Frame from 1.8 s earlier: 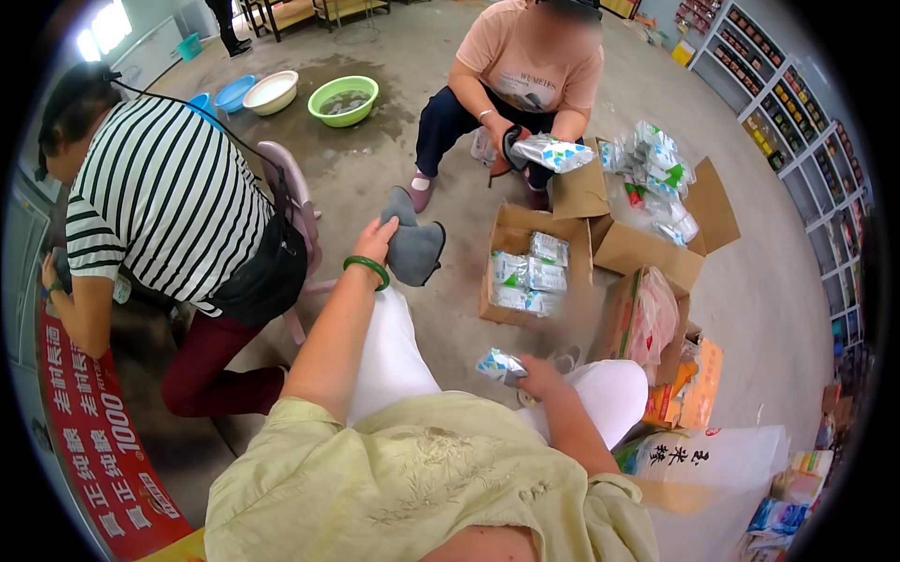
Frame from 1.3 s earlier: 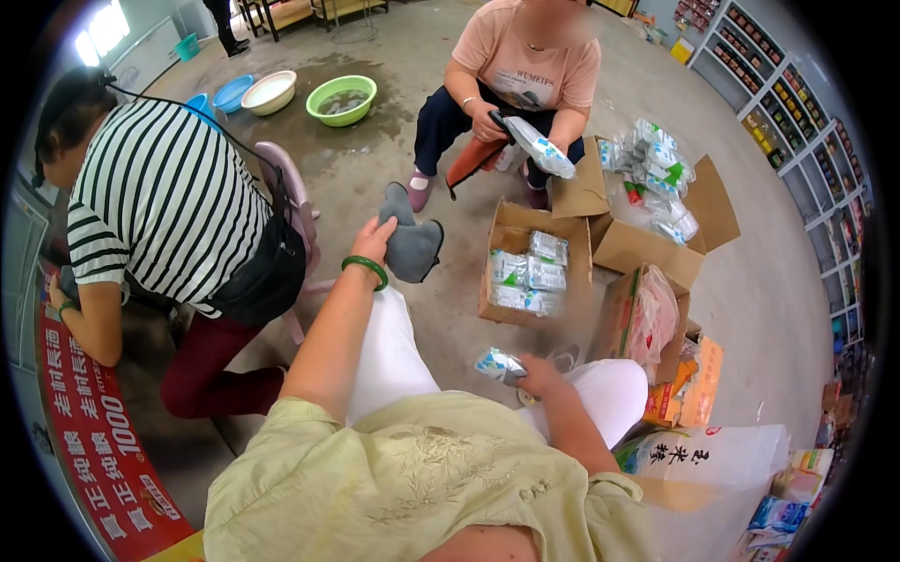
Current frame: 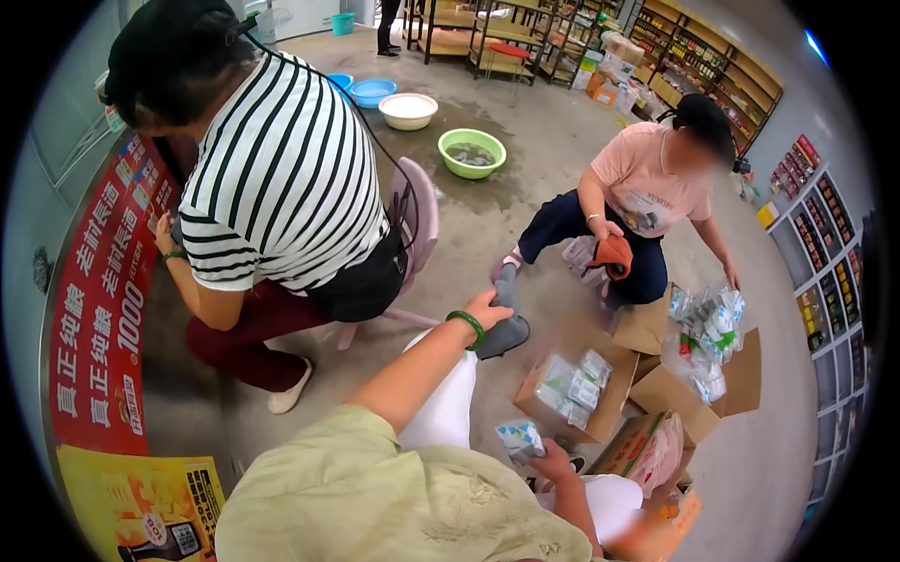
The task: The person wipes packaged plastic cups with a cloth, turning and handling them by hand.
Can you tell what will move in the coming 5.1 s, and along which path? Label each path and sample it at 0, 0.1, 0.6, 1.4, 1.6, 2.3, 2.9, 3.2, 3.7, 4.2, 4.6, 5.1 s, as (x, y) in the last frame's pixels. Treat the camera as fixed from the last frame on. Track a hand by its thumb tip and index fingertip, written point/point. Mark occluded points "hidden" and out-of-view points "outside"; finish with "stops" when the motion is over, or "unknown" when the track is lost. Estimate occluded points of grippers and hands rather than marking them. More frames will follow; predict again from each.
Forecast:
gray cloth: (503, 323) (501, 324) (504, 320) (503, 326) (502, 328) (558, 434) (497, 423) (501, 428) (496, 430) (521, 434) (513, 434) (509, 436)
pack of plastic cups with blue-green label: (520, 441) (516, 439) (538, 430) (548, 426) (572, 417) (619, 417) (674, 457) (695, 420) (711, 381) stops
pack of plastic cups with blue-green label: (575, 414) (575, 414) (575, 414) (575, 414) (575, 414) (575, 414) (575, 414) (575, 414) (575, 414) (575, 414) (571, 412) (595, 394)
left hand: (512, 310)/(508, 298) (510, 308)/(507, 296) (501, 293)/(504, 291) (501, 295)/(504, 292) (501, 295)/(504, 293) (544, 429)/(566, 427) (502, 408)/(511, 404) (501, 417)/(508, 413) (491, 419)/(499, 413) (526, 427)/(520, 428) (517, 430)/(510, 430) (516, 422)/(508, 424)
right hand: (527, 460)/(537, 444) (524, 459)/(534, 442) (539, 450)/(547, 441) (544, 444)/(553, 435) (569, 435)/(575, 424) (612, 433)/(619, 425) (674, 464)/(672, 463) (694, 423)/(694, 424) (715, 388)/(713, 391) (591, 409)/(588, 403) (569, 406)/(569, 400) (600, 402)/(609, 396)

